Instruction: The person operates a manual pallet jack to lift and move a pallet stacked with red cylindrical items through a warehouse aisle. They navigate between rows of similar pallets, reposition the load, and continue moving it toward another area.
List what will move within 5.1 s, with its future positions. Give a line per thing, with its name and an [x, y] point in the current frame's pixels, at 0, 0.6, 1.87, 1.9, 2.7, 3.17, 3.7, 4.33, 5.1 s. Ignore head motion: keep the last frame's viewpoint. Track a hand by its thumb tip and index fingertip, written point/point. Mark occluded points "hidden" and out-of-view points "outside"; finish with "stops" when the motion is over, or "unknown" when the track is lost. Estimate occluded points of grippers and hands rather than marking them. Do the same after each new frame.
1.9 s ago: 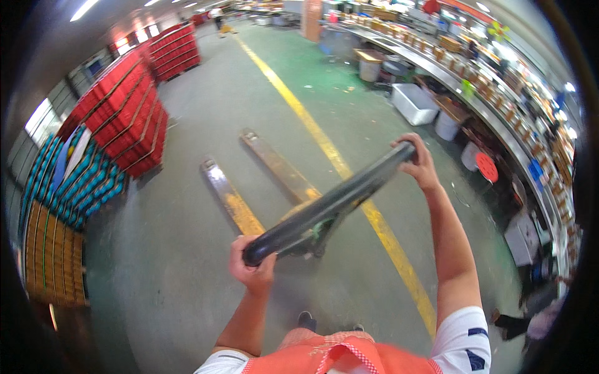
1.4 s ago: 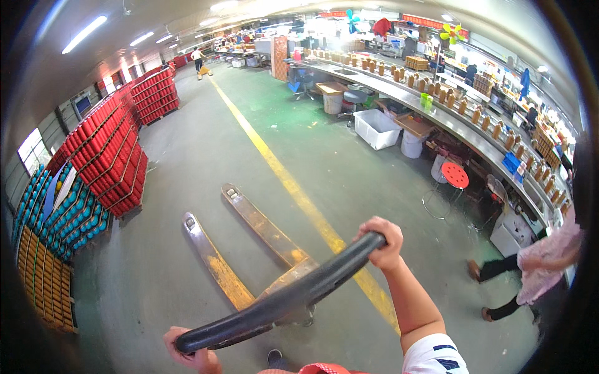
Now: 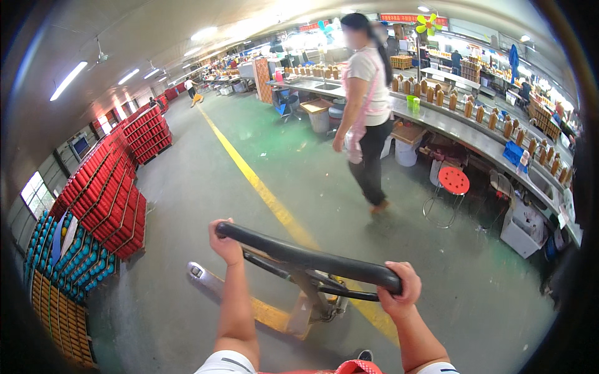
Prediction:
yellow manual pallet jack with black handle: [301, 309] [321, 182] [252, 130] [249, 128] [184, 146] [144, 183] [104, 223] [75, 268] [62, 287]
left hand: [230, 220]/[226, 224] [281, 157]/[275, 150] [251, 106]/[247, 104] [248, 105]/[244, 104] [179, 150]/[178, 148] [133, 195]/[132, 194] [93, 245]/[91, 243] [66, 287]/[64, 287] [57, 301]/[58, 305]
right hand: [381, 282]/[388, 264] [388, 141]/[389, 130] [255, 95]/[252, 93] [250, 95]/[247, 94] [164, 144]/[163, 143] [131, 176]/[130, 174] [95, 218]/[95, 218] [72, 248]/[71, 248] [56, 271]/[57, 272]

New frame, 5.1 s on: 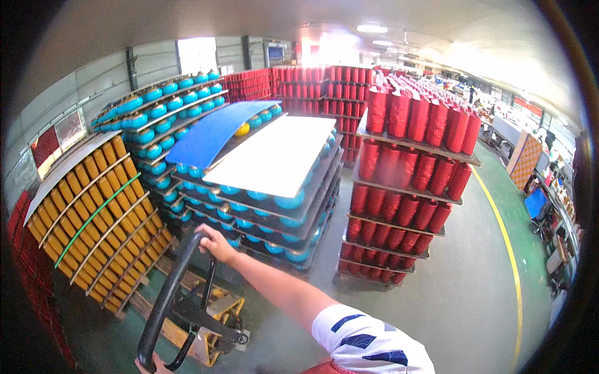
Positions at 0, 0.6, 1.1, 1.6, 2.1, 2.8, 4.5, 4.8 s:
yellow manual pallet jack with black handle: [201, 320] [126, 276] [102, 252] [98, 244] [100, 240] [96, 241] [126, 260] [116, 265]
left hand: [147, 351]/[143, 355] [108, 287]/[101, 286] [81, 263]/[78, 263] [62, 237]/[58, 230] [65, 228]/[62, 228] [60, 226]/[60, 224] [148, 353]/[142, 349] [153, 350]/[151, 350]
right hand: [198, 240]/[196, 236] [156, 211]/[155, 210] [117, 199]/[120, 202] [96, 209]/[101, 207] [98, 203]/[104, 201] [97, 195]/[101, 194] [171, 321]/[176, 317] [177, 320]/[177, 316]

